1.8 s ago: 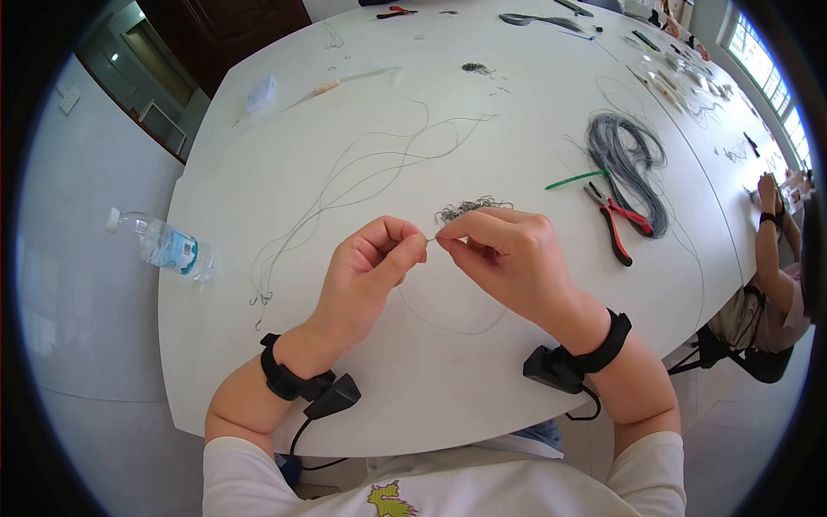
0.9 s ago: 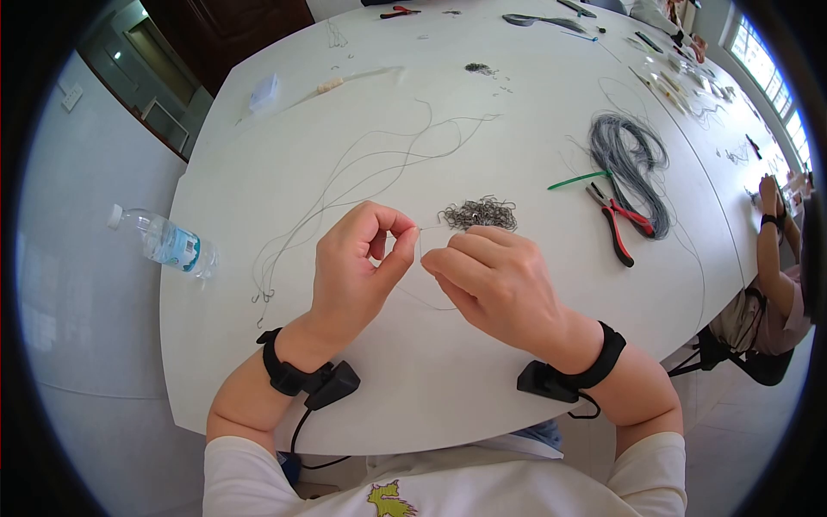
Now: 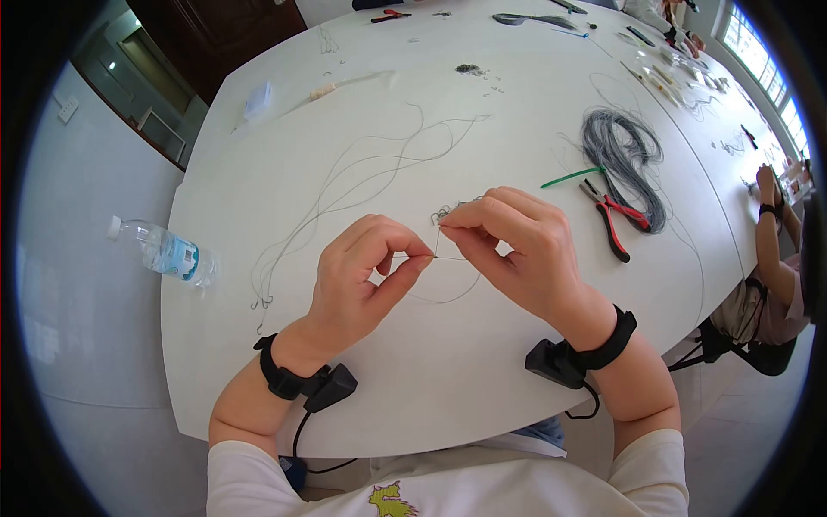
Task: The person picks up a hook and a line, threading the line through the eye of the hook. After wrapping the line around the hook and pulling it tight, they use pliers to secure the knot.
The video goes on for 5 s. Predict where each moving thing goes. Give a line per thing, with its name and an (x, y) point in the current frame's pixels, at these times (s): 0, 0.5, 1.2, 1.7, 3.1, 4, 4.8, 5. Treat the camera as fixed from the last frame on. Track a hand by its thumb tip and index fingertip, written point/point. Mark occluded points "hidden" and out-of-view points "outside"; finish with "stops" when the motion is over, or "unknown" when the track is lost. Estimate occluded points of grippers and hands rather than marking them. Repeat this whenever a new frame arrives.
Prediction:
small metal fish hook: (434, 257) (437, 262) (416, 237) (424, 245) (419, 235) (436, 257) (418, 236) (411, 227)
thin gray fishing line: (446, 301) (446, 301) (429, 295) (432, 295) (431, 305) (435, 302) (432, 307) (428, 307)
left hand: (418, 257)/(416, 255) (420, 259)/(420, 259) (403, 246)/(396, 248) (408, 242)/(407, 247) (405, 247)/(405, 246) (414, 261)/(419, 256) (400, 244)/(400, 246) (400, 234)/(399, 235)
right hand: (455, 228)/(460, 229) (453, 235)/(457, 233) (418, 271)/(422, 265) (457, 256)/(460, 259) (424, 269)/(427, 264) (451, 239)/(456, 242) (428, 255)/(438, 253) (427, 261)/(434, 260)

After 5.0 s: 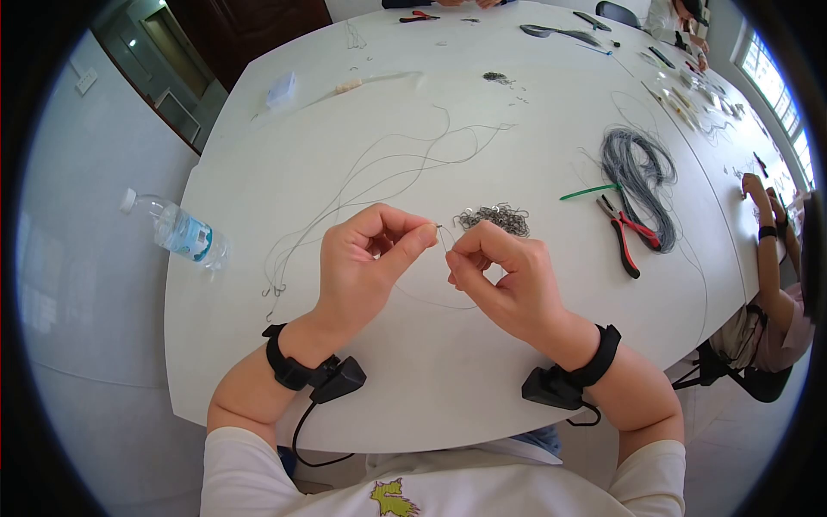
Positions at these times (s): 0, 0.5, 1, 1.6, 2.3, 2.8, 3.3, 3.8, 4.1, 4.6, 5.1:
small metal fish hook: (439, 226) (434, 221) (446, 234) (462, 259) (447, 234) (450, 242) (453, 240) (452, 246) (451, 256) (442, 233) (438, 233)
thin gray fishing line: (450, 306) (447, 307) (441, 307) (459, 308) (448, 300) (449, 293) (442, 283) (440, 278) (438, 286) (436, 268) (441, 276)
left hand: (428, 232)/(427, 234) (421, 228)/(423, 230) (430, 241)/(429, 242) (441, 259)/(444, 260) (431, 239)/(430, 242) (436, 245)/(434, 246) (432, 248)/(443, 231) (436, 253)/(440, 244) (433, 261)/(433, 258) (430, 242)/(423, 243) (427, 242)/(416, 244)
right hand: (452, 261)/(459, 261) (451, 254)/(456, 249) (454, 267)/(457, 266) (476, 237)/(479, 236) (463, 268)/(452, 224) (459, 242)/(462, 252) (469, 239)/(467, 249) (464, 246)/(467, 253) (462, 256)/(466, 261) (454, 256)/(460, 251) (455, 262)/(463, 265)

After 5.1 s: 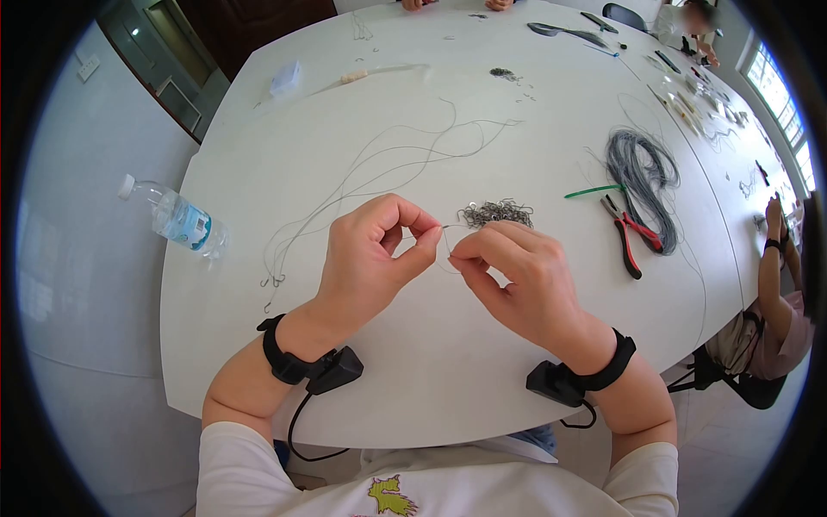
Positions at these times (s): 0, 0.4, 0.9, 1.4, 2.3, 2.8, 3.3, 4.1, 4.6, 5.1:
small metal fish hook: (445, 226) (448, 236) (468, 257) (452, 231) (460, 242) (457, 239) (469, 251) (454, 235) (467, 261) (470, 267)
thin gray fishing line: (447, 270) (448, 259) (478, 258) (445, 271) (436, 291) (435, 294) (442, 289) (438, 311) (436, 323) (422, 330)
left hand: (433, 235)/(422, 237) (436, 242)/(428, 242) (443, 256)/(447, 255) (434, 239)/(430, 238) (440, 246)/(442, 246) (439, 243)/(437, 244) (443, 255)/(447, 253) (441, 236)/(443, 242) (447, 263)/(451, 259) (453, 265)/(453, 262)
right hand: (461, 257)/(470, 259) (468, 252)/(476, 255) (479, 232)/(485, 232) (462, 262)/(467, 261) (473, 247)/(477, 245) (468, 266)/(473, 269) (475, 234)/(481, 234) (470, 263)/(475, 265) (482, 254)/(487, 258) (465, 252)/(469, 255)

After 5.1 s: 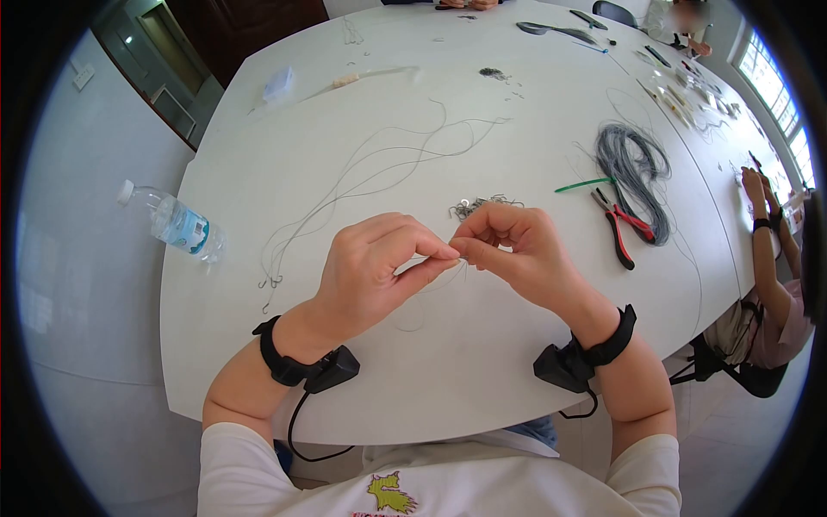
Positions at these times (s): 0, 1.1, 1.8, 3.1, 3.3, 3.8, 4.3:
small metal fish hook: (461, 260) hidden (443, 237) (447, 238) (448, 244) stops
thin gray fishing line: (416, 323) (425, 294) (428, 301) (407, 251) (409, 261) (400, 245) (440, 237)
left hand: (444, 259)/(444, 255) (433, 242)/(428, 240) (429, 243)/(423, 243) (436, 249)/(428, 237) (435, 252)/(429, 246) (417, 238)/(416, 236) (428, 252)/(432, 249)
right hand: (456, 246)/(460, 249) (449, 249)/(444, 247) (452, 252)/(444, 236) (479, 256)/(467, 238) (479, 261)/(468, 239) stops

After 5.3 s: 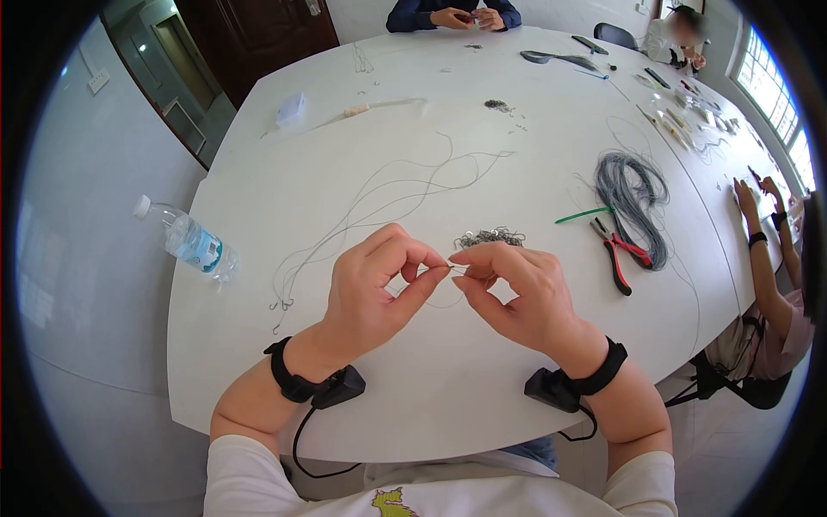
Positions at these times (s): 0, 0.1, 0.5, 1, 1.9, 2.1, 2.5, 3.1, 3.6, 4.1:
small metal fish hook: (451, 266) (450, 264) (441, 249) hidden hidden hidden (474, 309) stops
thin gray fishing line: (443, 306) (444, 310) (440, 308) (443, 303) (448, 287) (476, 281) (494, 311) (483, 308) (479, 303) (479, 300)
red and black pliers: (615, 248) (615, 248) (615, 248) (615, 248) (615, 248) (615, 248) (614, 246) (644, 214) (542, 314) (524, 321)
left hand: (438, 270)/(433, 270) (439, 269)/(430, 268) (430, 256)/(424, 259) (399, 223)/(413, 228) (343, 207)/(341, 224) (376, 272)/(368, 277) (467, 309)/(463, 314) (459, 315)/(458, 315) stops
right hand: (463, 276)/(467, 270) (461, 277)/(467, 268) (461, 278)/(469, 274) (473, 269)/(486, 261) (485, 290)/(486, 265) (506, 270)/(501, 222) (614, 268)/(624, 266) (663, 217)/(640, 212) (543, 335)/(563, 318) (534, 334)/(538, 301)

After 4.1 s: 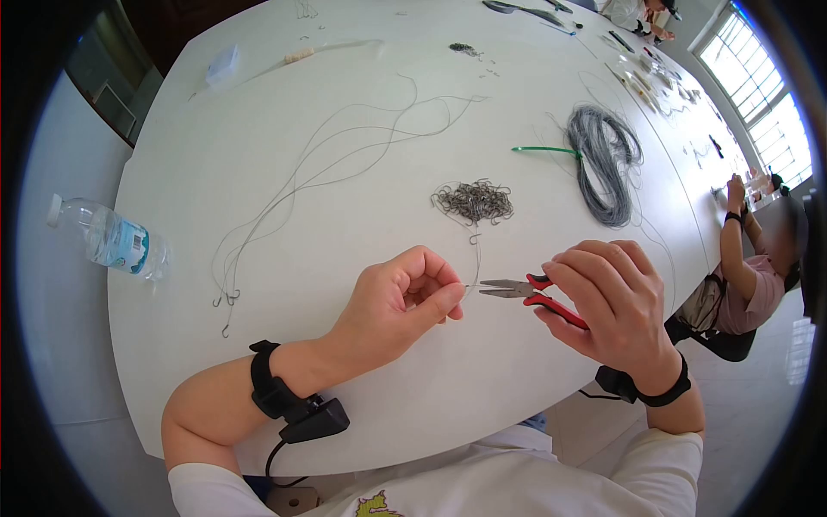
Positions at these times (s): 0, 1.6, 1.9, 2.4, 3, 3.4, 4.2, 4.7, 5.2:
small metal fish hook: (467, 286) (471, 291) (479, 290) (459, 266) (428, 221) (417, 217) (404, 213) (448, 271) (454, 281)
thin gray fishing line: (477, 269) (477, 271) (478, 267) (501, 264) (562, 220) (562, 215) (547, 218) (549, 255) (545, 255)
red and black pliers: (535, 292) (532, 296) (541, 297) (601, 276) (721, 266) (731, 270) (712, 255) (554, 304) (522, 298)
left hand: (458, 290)/(451, 291) (461, 297)/(453, 297) (465, 297)/(457, 293) (445, 277)/(438, 272) (415, 228)/(407, 226) (402, 217)/(396, 220) (397, 219)/(388, 221) (438, 278)/(426, 275) (438, 288)/(426, 284)
right hand: (545, 305)/(554, 269) (544, 308)/(553, 281) (552, 308)/(564, 283) (599, 293)/(624, 263) (718, 274)/(736, 256) (727, 276)/(744, 262) (712, 261)/(723, 251) (563, 318)/(587, 282) (534, 315)/(553, 284)

